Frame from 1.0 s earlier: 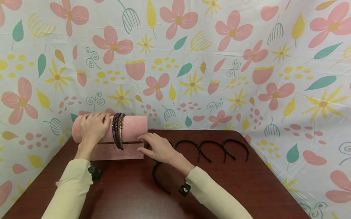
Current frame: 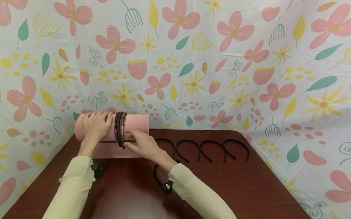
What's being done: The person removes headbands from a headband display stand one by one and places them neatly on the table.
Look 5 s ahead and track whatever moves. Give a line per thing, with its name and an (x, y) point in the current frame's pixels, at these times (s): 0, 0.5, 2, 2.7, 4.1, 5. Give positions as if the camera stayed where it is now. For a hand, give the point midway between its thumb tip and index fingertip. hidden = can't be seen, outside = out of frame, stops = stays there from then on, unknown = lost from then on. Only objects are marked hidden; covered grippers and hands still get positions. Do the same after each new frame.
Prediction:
gold beaded headband: (123, 127) (123, 127) (136, 126) (151, 125) (177, 130) (190, 139)
right hand: (130, 138) (128, 135) (142, 132) (153, 133) (180, 139) (191, 150)

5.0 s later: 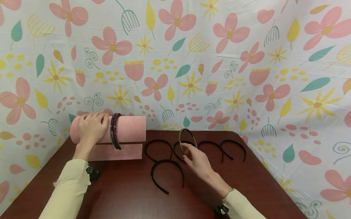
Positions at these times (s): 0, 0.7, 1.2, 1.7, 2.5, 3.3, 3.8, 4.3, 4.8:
gold beaded headband: (187, 140) (195, 153) (202, 162) (201, 169) (198, 170) (195, 168) (196, 169) (198, 169) (201, 169)
right hand: (188, 151) (194, 162) (198, 170) (192, 177) (189, 178) (186, 174) (186, 174) (190, 174) (190, 173)

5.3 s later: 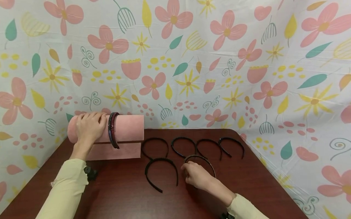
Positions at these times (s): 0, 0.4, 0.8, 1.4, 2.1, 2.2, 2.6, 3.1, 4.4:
gold beaded headband: (200, 167) (194, 168) (191, 165) stops
right hand: (190, 174) (184, 174) (182, 169) (171, 157) (153, 146) (152, 144) (146, 137) (139, 127) (117, 125)

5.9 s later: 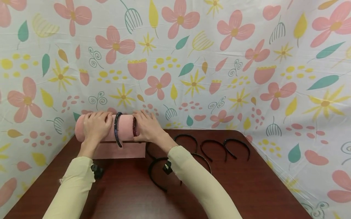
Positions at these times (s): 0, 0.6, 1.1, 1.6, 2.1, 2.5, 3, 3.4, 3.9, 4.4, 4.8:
dark red beaded headband: (135, 127) (147, 127) (161, 130) (171, 133) (180, 137) (187, 141) (196, 147) (206, 152) (218, 160) (226, 169) (225, 169)
right hand: (138, 127) (149, 127) (160, 128) (170, 130) (178, 133) (185, 137) (194, 142) (201, 147) (211, 155) (217, 165) (216, 165)

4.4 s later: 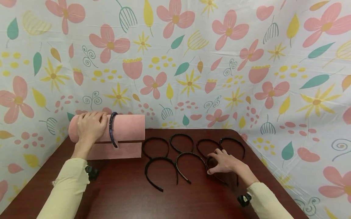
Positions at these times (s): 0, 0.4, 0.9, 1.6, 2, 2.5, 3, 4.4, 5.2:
right hand: (213, 163) (212, 163) (213, 158) (213, 161) (211, 154) (193, 145) (177, 139) (120, 123) (114, 126)

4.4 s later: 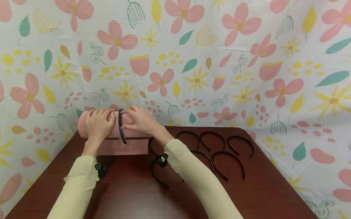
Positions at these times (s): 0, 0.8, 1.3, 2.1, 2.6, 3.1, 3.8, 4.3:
blue beaded headband: (121, 126) (121, 125) (129, 124) (143, 125) (144, 125) (150, 124) (174, 127) (190, 131)
right hand: (127, 120) (122, 123) (130, 122) (142, 121) (143, 123) (149, 121) (171, 124) (187, 127)

